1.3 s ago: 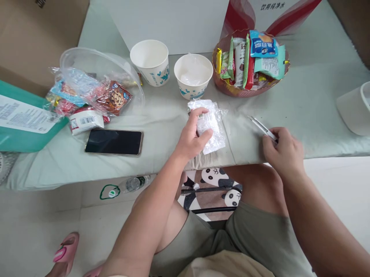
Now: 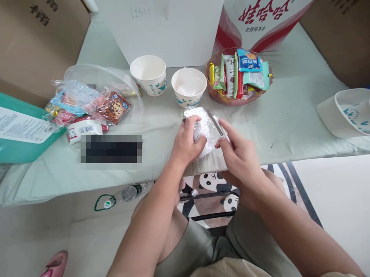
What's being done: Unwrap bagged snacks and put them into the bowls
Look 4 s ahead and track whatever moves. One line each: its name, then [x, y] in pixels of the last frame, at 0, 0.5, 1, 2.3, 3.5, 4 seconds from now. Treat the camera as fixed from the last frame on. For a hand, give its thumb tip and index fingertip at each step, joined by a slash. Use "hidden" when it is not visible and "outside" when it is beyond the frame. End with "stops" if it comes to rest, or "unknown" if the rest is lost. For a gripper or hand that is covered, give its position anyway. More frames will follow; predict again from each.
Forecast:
white and green snack packet: [199, 130] [193, 128] [189, 126] [206, 137] [210, 135] [220, 133]
clear plastic wrap: [201, 130] [195, 128] [190, 126] [206, 149] [215, 139] [226, 134]
white utility knife: [219, 129] [211, 149] [229, 154] [266, 137] stops
left hand: [201, 137]/[200, 120] [194, 134]/[191, 119] [186, 125]/[179, 115] [204, 133]/[200, 110] [216, 146]/[209, 124] [222, 147]/[218, 124]
right hand: [221, 140]/[214, 123] [217, 163]/[207, 147] [234, 163]/[230, 149] [228, 146]/[228, 136] [220, 127]/[225, 136] [232, 119]/[237, 131]

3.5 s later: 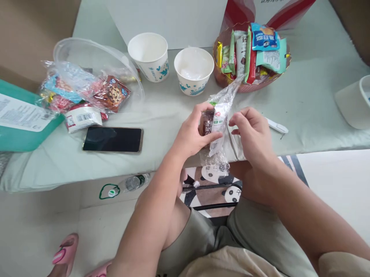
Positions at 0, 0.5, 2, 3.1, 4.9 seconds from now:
white and green snack packet: [216, 123] [227, 120] [203, 113] [222, 123] [278, 30]
clear plastic wrap: [221, 127] [234, 122] [217, 122] [218, 135] [214, 126]
left hand: [222, 136]/[215, 111] [228, 136]/[225, 110] [198, 108]/[185, 98] [225, 116]/[208, 112] [177, 80]/[176, 102]
right hand: [227, 115]/[232, 124] [242, 105]/[246, 119] [244, 120]/[241, 108] [224, 123]/[228, 109] [279, 17]/[268, 18]

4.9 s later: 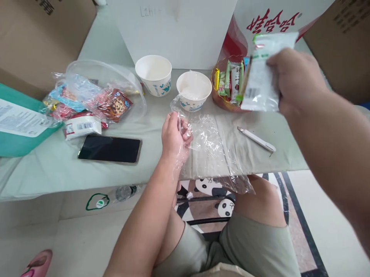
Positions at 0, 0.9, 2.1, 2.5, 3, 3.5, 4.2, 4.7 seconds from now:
white and green snack packet: [265, 72] [219, 81] [229, 77] stops
clear plastic wrap: [211, 145] [203, 141] [198, 130] [214, 136] [234, 149] [267, 173] [228, 151] [221, 144]
left hand: [180, 103]/[177, 121] [182, 113]/[181, 123] [185, 111]/[183, 123] [220, 134]/[216, 146] [198, 130]/[197, 143] [227, 144]/[218, 143] [202, 124]/[191, 117] [188, 115]/[178, 116]
right hand: [266, 62]/[257, 62] [212, 105]/[214, 77] [238, 63]/[227, 57] [217, 151]/[226, 129] [256, 147]/[254, 149] [286, 163]/[282, 168] [272, 146]/[260, 146] [256, 161]/[259, 150]

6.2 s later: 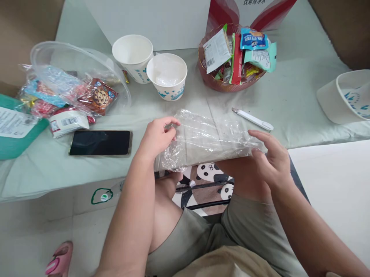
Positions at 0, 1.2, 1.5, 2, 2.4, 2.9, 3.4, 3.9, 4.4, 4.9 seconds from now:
clear plastic wrap: [208, 139] [228, 132] [224, 130] [215, 132] [212, 135] [207, 143] [233, 118] [220, 139] [225, 145] [218, 143]
left hand: [173, 133]/[180, 127] [196, 163]/[201, 139] [186, 121]/[189, 129] [179, 122]/[176, 129] [179, 125]/[180, 119] [174, 111]/[173, 117] [202, 120]/[220, 128] [213, 134]/[206, 117] [211, 150]/[217, 134] [217, 148]/[214, 132]
right hand: [254, 147]/[245, 135] [274, 126]/[271, 130] [262, 133]/[261, 134] [256, 136]/[260, 130] [229, 155]/[230, 141] [231, 152]/[230, 155] [235, 139]/[234, 141] [237, 144]/[249, 129] [242, 143]/[239, 135] [236, 143]/[239, 147]

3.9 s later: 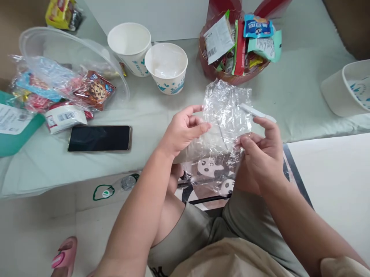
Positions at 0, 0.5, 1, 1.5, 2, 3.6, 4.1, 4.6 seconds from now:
clear plastic wrap: [223, 132] [227, 138] [220, 136] [218, 121] [216, 133] [192, 101] [172, 65] [167, 73]
left hand: [215, 126]/[207, 110] [214, 143]/[220, 128] [220, 140]/[216, 125] [208, 126]/[203, 119] [196, 109]/[201, 124] [183, 104]/[181, 104] [163, 95]/[165, 102] [155, 90]/[147, 81]
right hand: [240, 137]/[252, 121] [245, 136]/[242, 128] [239, 136]/[242, 140] [223, 132]/[220, 132] [242, 126]/[232, 135] [187, 106]/[191, 88] [165, 56]/[157, 51] [150, 59]/[167, 71]

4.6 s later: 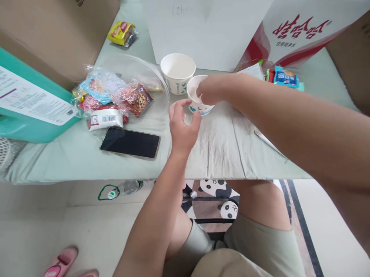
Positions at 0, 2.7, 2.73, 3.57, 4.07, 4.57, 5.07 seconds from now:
clear plastic wrap: [198, 94] outside outside outside outside outside hidden
white paper bowl with blue pattern: [200, 95] [350, 31] stops
reddish bowl of snacks: [271, 78] [328, 94] [329, 92] [325, 71] [329, 65] [325, 55] [316, 69]
left hand: [197, 111]/[192, 103] [330, 47]/[328, 45] [327, 52]/[325, 51] [323, 83]/[324, 78] [330, 77]/[331, 72] [335, 68]/[335, 64] [342, 84]/[336, 94]
right hand: [191, 83]/[204, 95] [317, 109]/[314, 109] [317, 109]/[318, 106] [326, 114]/[330, 110] [335, 114]/[332, 110] [336, 113]/[330, 109] [325, 108]/[312, 108]

